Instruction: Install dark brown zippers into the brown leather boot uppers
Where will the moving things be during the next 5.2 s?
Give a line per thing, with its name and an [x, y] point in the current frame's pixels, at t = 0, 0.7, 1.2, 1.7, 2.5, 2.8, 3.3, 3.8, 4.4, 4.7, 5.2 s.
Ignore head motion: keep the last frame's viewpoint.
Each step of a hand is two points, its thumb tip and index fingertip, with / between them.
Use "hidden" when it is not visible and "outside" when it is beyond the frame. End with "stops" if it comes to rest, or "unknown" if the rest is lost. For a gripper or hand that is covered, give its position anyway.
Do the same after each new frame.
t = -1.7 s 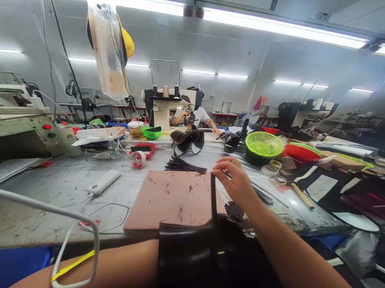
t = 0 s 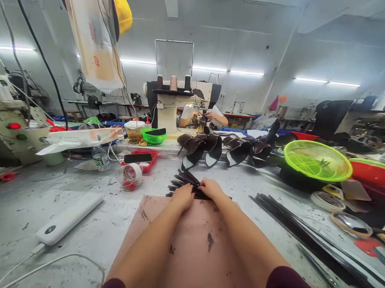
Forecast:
dark brown zipper: hidden hidden hidden hidden hidden [292, 213] outside hidden [185, 278] outside outside
dark brown zipper: hidden hidden hidden hidden hidden hidden [271, 245] outside [270, 204] [204, 197] hidden
left hand: [193, 194]/[193, 187] [193, 193]/[192, 191] [193, 194]/[192, 191] [193, 194]/[192, 190] [194, 193]/[193, 192] [199, 189]/[197, 188] outside unknown

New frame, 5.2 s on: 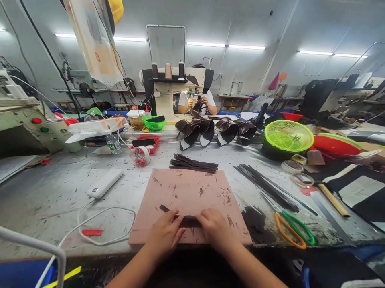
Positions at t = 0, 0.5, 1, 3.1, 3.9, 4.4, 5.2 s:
dark brown zipper: [189, 220] [198, 220] [198, 219] [200, 221] stops
brown leather boot upper with grey lining: hidden hidden hidden outside [212, 284] [203, 271] [196, 274]
left hand: [182, 226]/[183, 216] [182, 217]/[185, 216] [176, 219]/[177, 222] unknown
right hand: [205, 222]/[197, 221] [205, 236]/[195, 221] [204, 232]/[198, 219] outside [218, 275]/[216, 252] [236, 266]/[222, 263] [203, 257]/[200, 245]

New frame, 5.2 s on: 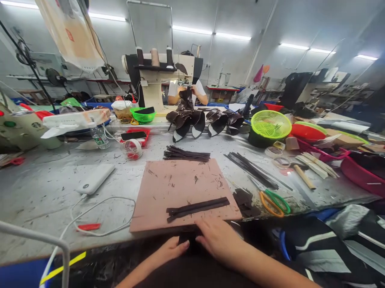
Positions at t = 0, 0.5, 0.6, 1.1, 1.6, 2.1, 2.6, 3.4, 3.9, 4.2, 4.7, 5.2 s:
brown leather boot upper with grey lining: [196, 252] [200, 236] [202, 235] [195, 232] [193, 232] [194, 232] [203, 228] [212, 226] [212, 225] [215, 224] [218, 225] [213, 220]
right hand: [201, 237]/[198, 228] [190, 218]/[194, 222] [190, 214]/[194, 219] [190, 216]/[194, 220] [190, 216]/[195, 220] [190, 213]/[195, 218] [203, 208]/[209, 214] [215, 202]/[213, 198] [217, 202]/[216, 198] [218, 203]/[216, 199] [220, 201]/[222, 195] [247, 202]/[242, 199]

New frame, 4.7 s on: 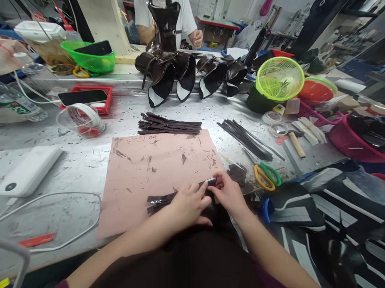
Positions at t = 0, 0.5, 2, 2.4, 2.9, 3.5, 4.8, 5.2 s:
dark brown zipper: [180, 195] [182, 194] [180, 194] [173, 197] [172, 196] hidden [181, 222] [232, 225]
brown leather boot upper with grey lining: [208, 214] [202, 208] [199, 208] [201, 206] [200, 203] [214, 222] [213, 247] [233, 251]
scissors with orange and green handles: [263, 171] [263, 171] [232, 217] [253, 203] [269, 185] [264, 173] stops
left hand: [211, 226]/[203, 200] [212, 207]/[209, 184] [209, 209]/[207, 188] [207, 205]/[206, 186] [202, 193]/[198, 177] [214, 197]/[216, 196] [214, 234]/[217, 227] [156, 262]/[162, 239]
right hand: [211, 186]/[212, 178] [239, 183]/[234, 179] [224, 214]/[218, 209] [249, 203]/[250, 193] [267, 186]/[273, 177] [220, 191]/[219, 191] [225, 233]/[218, 234] [301, 234]/[301, 249]

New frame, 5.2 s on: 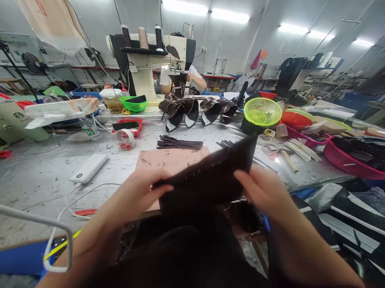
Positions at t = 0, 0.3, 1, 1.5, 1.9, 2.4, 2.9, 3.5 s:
dark brown zipper: [202, 166] [201, 80] [184, 187] [178, 190] [173, 192] [173, 196] hidden hidden
brown leather boot upper with grey lining: [205, 182] [186, 118] [186, 169] [186, 166] [185, 167] [187, 180] [189, 183] [188, 184]
left hand: [170, 184]/[172, 183] [137, 124]/[138, 115] [171, 193]/[173, 193] [170, 193]/[170, 194] [163, 162]/[166, 159] [164, 205]/[166, 203] [163, 207]/[167, 203] [173, 214]/[169, 206]
right hand: [230, 169]/[238, 183] [215, 110]/[208, 117] [205, 184]/[208, 191] [172, 191]/[173, 191] [174, 178]/[173, 184] [170, 186]/[173, 188] [167, 189]/[170, 188] [167, 189]/[167, 192]

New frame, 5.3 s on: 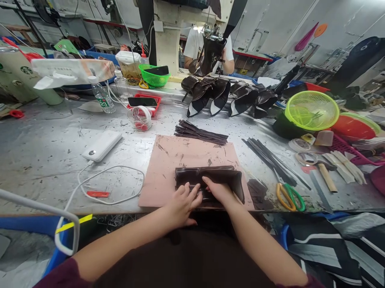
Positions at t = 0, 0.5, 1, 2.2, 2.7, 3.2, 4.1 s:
dark brown zipper: [203, 190] [204, 189] [203, 189] [197, 186] [197, 185] [199, 185] [203, 183]
brown leather boot upper with grey lining: [208, 182] [209, 180] [209, 179] [210, 176] [210, 174] [212, 172] [212, 178]
left hand: [196, 223]/[200, 193] [198, 222]/[203, 192] [206, 218]/[211, 190] [222, 215]/[220, 188] [230, 218]/[222, 187] [229, 215]/[221, 187] [201, 212]/[203, 198]

